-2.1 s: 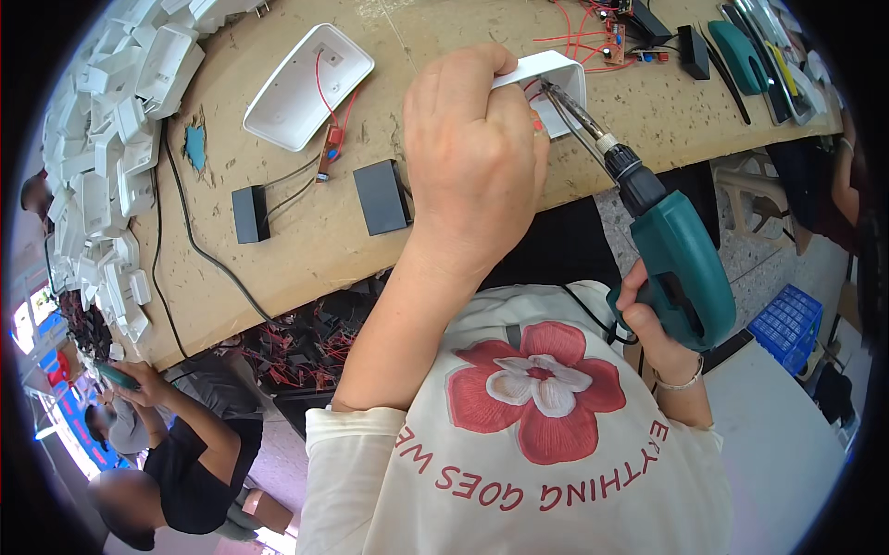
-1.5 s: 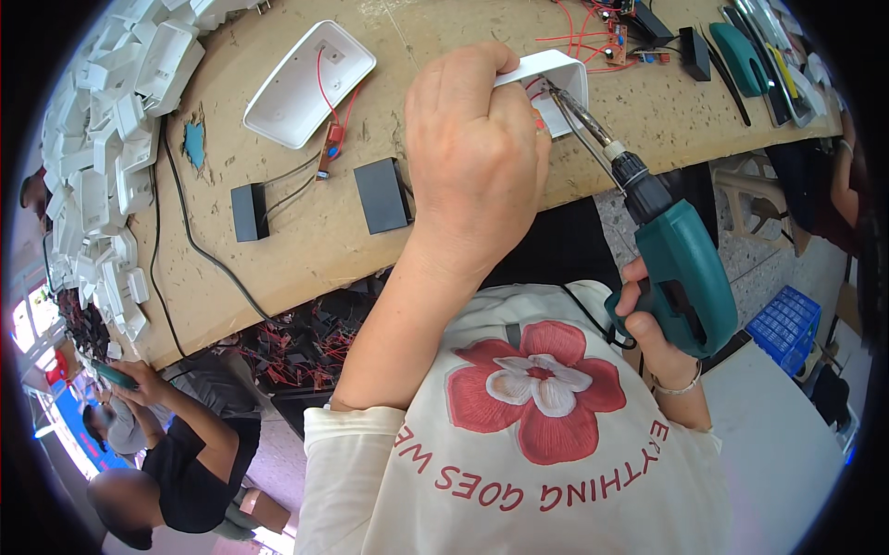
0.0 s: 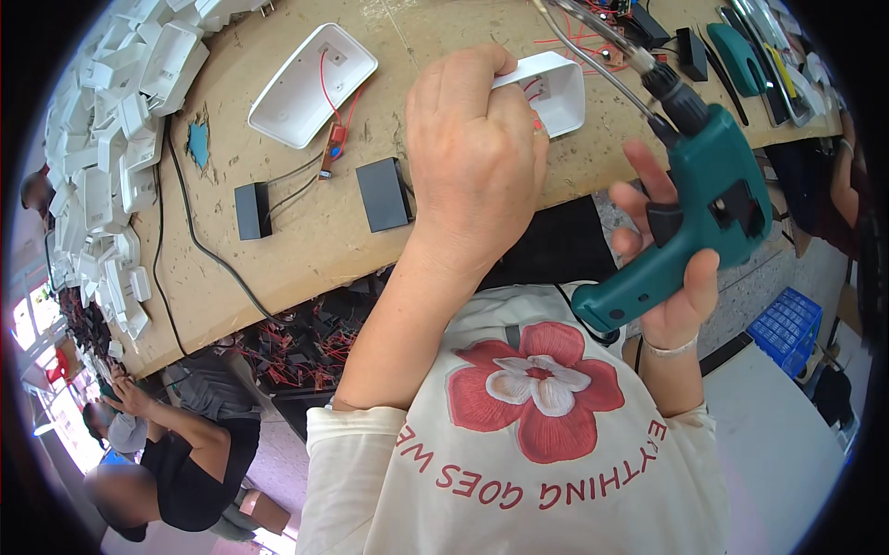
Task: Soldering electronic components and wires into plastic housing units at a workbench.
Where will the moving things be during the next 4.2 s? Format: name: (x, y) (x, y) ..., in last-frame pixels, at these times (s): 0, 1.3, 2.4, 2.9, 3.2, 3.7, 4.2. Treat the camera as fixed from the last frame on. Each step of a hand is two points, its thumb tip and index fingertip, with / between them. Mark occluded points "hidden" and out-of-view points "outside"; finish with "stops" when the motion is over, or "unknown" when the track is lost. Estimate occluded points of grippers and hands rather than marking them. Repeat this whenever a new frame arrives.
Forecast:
green soldering gun: (706, 166) (737, 223) (664, 235) (661, 233) (663, 234) (665, 237) (669, 242)
right hand: (718, 253)/(670, 142) (715, 318)/(684, 206) (616, 306)/(623, 265) (612, 308)/(622, 269) (613, 316)/(623, 250) (614, 320)/(628, 251) (619, 323)/(631, 252)

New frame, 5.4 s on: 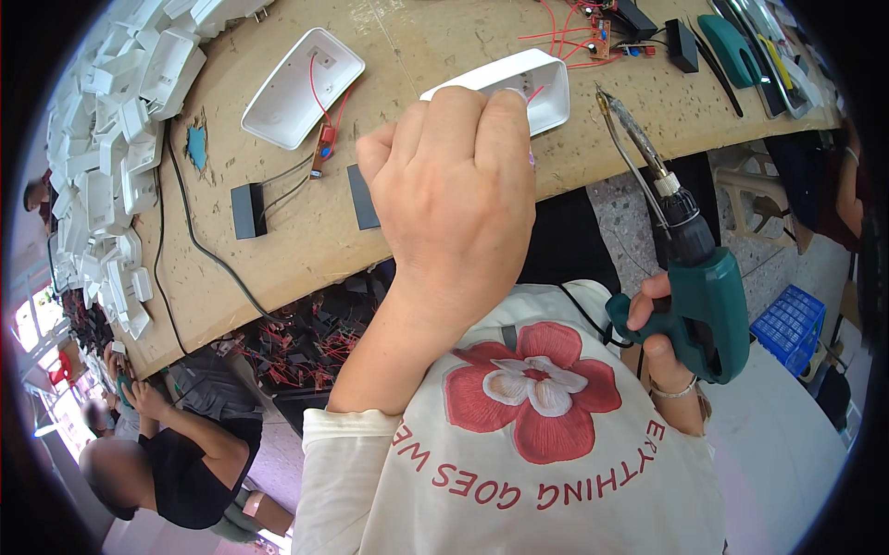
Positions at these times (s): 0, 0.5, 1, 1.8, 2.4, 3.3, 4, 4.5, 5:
green soldering gun: (703, 282) (700, 285) (707, 263) (715, 246) (725, 139) (793, 234) (774, 197) (768, 185) (770, 187)
white plastic housing: (511, 87) (522, 90) (516, 93) (220, 91) (233, 105) stops
white plastic housing: hidden hidden hidden hidden hidden (493, 111) (513, 89) stops
left hand: (500, 143)/(508, 117) (511, 145)/(508, 121) (499, 129)/(489, 108) (199, 120)/(195, 101) outside (480, 175)/(481, 98) outside unknown
right hand: (644, 352)/(653, 279) (645, 356)/(653, 283) (654, 340)/(657, 270) (671, 317)/(673, 241) (698, 200)/(673, 131) (749, 297)/(772, 217) (747, 249)/(736, 189) (747, 233)/(732, 177) (754, 235)/(733, 179)

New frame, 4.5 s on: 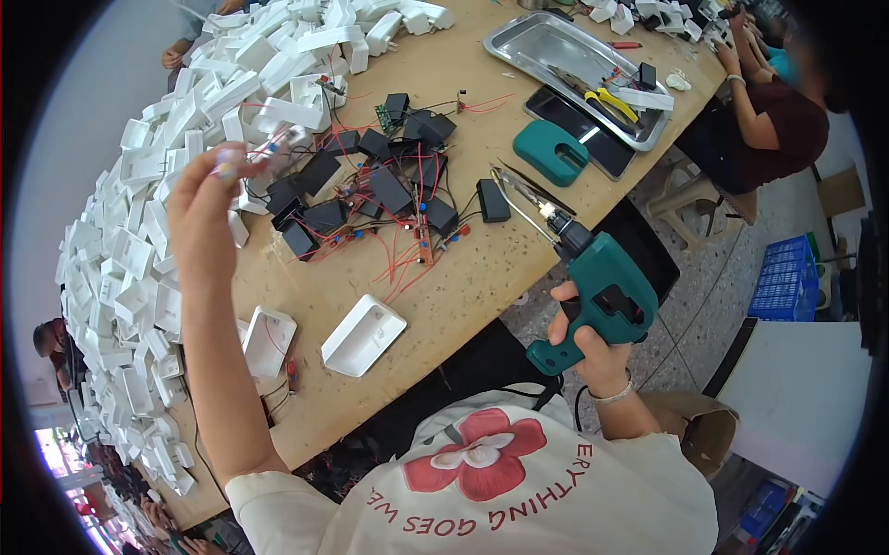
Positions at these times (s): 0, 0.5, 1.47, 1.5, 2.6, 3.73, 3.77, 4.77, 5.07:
green soldering gun: (600, 269) (600, 271) (510, 272) (504, 277) (434, 285) (452, 299) (452, 298) (563, 340) (549, 366)
black capacitor with wired circuit board: (282, 187) (278, 206) (244, 309) (247, 322) (306, 372) (313, 403) stops
left hand: (222, 171)/(232, 152) (214, 252)/(220, 242) (173, 316)/(174, 310) (191, 325)/(191, 322) (377, 385)/(366, 370) (383, 362)/(371, 348) (383, 362)/(372, 348) (383, 338)/(371, 334) (385, 336)/(372, 332)
right hand: (580, 332)/(570, 281) (585, 330)/(568, 284) (527, 336)/(466, 282) (528, 340)/(463, 281) (501, 319)/(408, 306) (466, 340)/(437, 285) (466, 339)/(437, 286) (563, 409)/(547, 331) (540, 431)/(538, 363)

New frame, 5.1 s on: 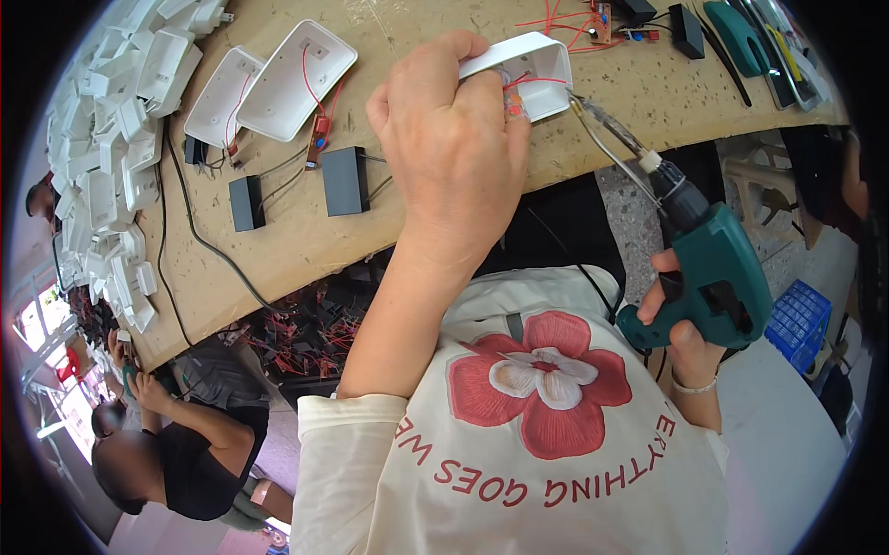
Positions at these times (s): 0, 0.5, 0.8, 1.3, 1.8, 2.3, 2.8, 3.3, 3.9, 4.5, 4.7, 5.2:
green soldering gun: (708, 247) (687, 219) (687, 218) (686, 218) (686, 217) (686, 219) (687, 222) (688, 225) (689, 228) (733, 270) (740, 264) (746, 254)
right hand: (682, 328)/(678, 239) (660, 303)/(658, 222) (653, 303)/(653, 228) (644, 307)/(647, 243) (642, 305)/(648, 255) (637, 304)/(647, 269) (642, 317)/(653, 237) unknown

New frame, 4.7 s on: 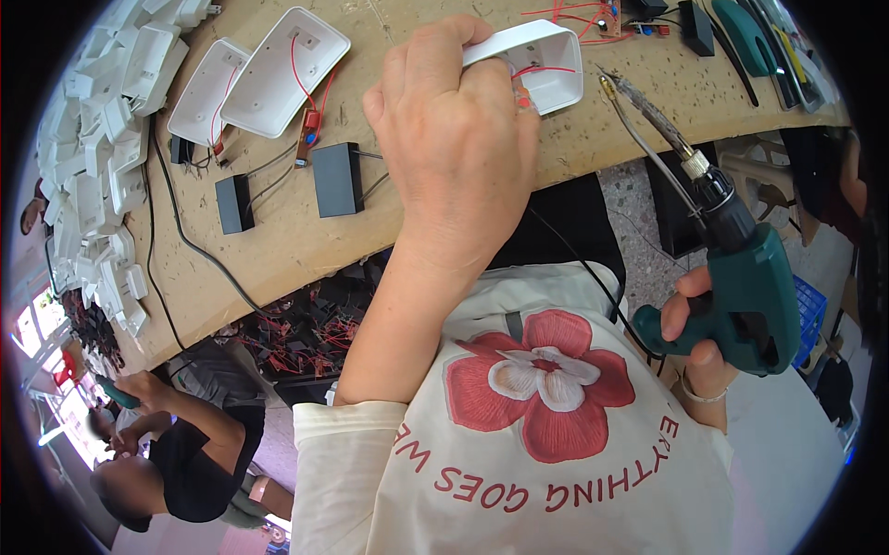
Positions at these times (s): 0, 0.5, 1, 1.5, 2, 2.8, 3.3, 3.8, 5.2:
green soldering gun: (747, 269) (754, 259) (732, 162) (685, 95) (720, 105) (712, 222) (707, 209) (703, 208) (704, 219)
left hand: (505, 96)/(499, 74) (505, 94)/(499, 71) (530, 108)/(519, 86) (528, 125)/(536, 112) (519, 120)/(527, 105) (498, 91)/(495, 70) (501, 94)/(497, 72) (506, 93)/(502, 69) (512, 95)/(505, 70)
right hand: (701, 360)/(692, 273) (707, 351)/(699, 254) (748, 251)/(684, 135) (726, 159)/(631, 80) (753, 194)/(662, 91) (675, 315)/(672, 227) (671, 299)/(664, 225) (656, 295)/(659, 240) (661, 309)/(660, 235)

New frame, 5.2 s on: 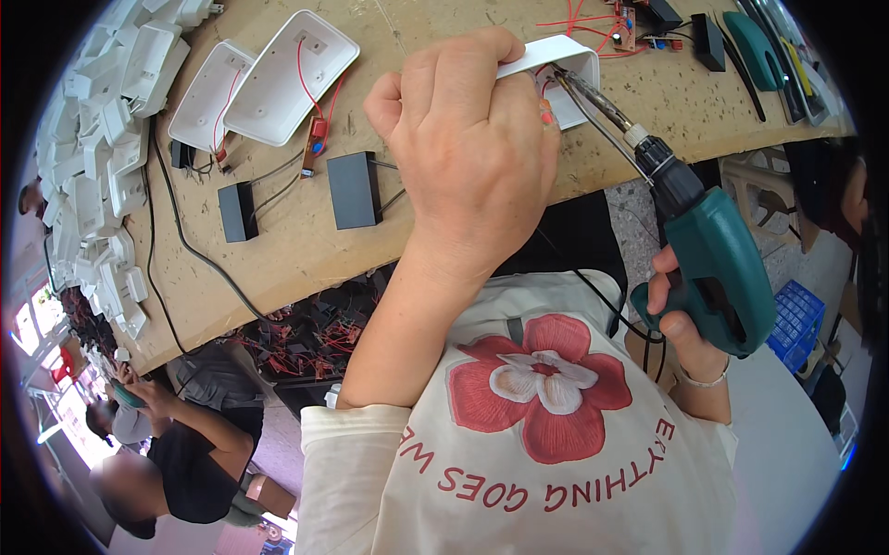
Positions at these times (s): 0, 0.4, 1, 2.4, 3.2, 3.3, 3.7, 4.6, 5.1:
green soldering gun: (708, 236) (706, 233) (709, 236) (738, 268) (769, 252) (764, 248) (762, 241) (757, 224) (782, 248)
white plastic housing: (553, 78) (554, 78) (553, 77) (544, 74) (103, 232) (61, 281) (165, 228) (170, 236) (170, 236)
black capacitor with wired circuit board: (354, 190) (354, 190) (354, 190) (354, 190) (300, 226) (241, 259) (183, 294) (174, 297) (174, 297)
white plastic housing: hidden hidden hidden hidden hidden hidden hidden (91, 159) (567, 104)
left hand: (522, 107)/(517, 82) (522, 106)/(517, 82) (523, 107)/(516, 82) (512, 93)/(508, 68) (137, 216)/(132, 144) (75, 290)/(55, 230) (164, 227)/(165, 208) (72, 170)/(56, 153) (551, 109)/(557, 40)
right hand: (664, 325)/(664, 249) (659, 322)/(660, 265) (663, 327)/(672, 238) (684, 358)/(687, 258) (724, 333)/(738, 236) (722, 329)/(735, 233) unknown

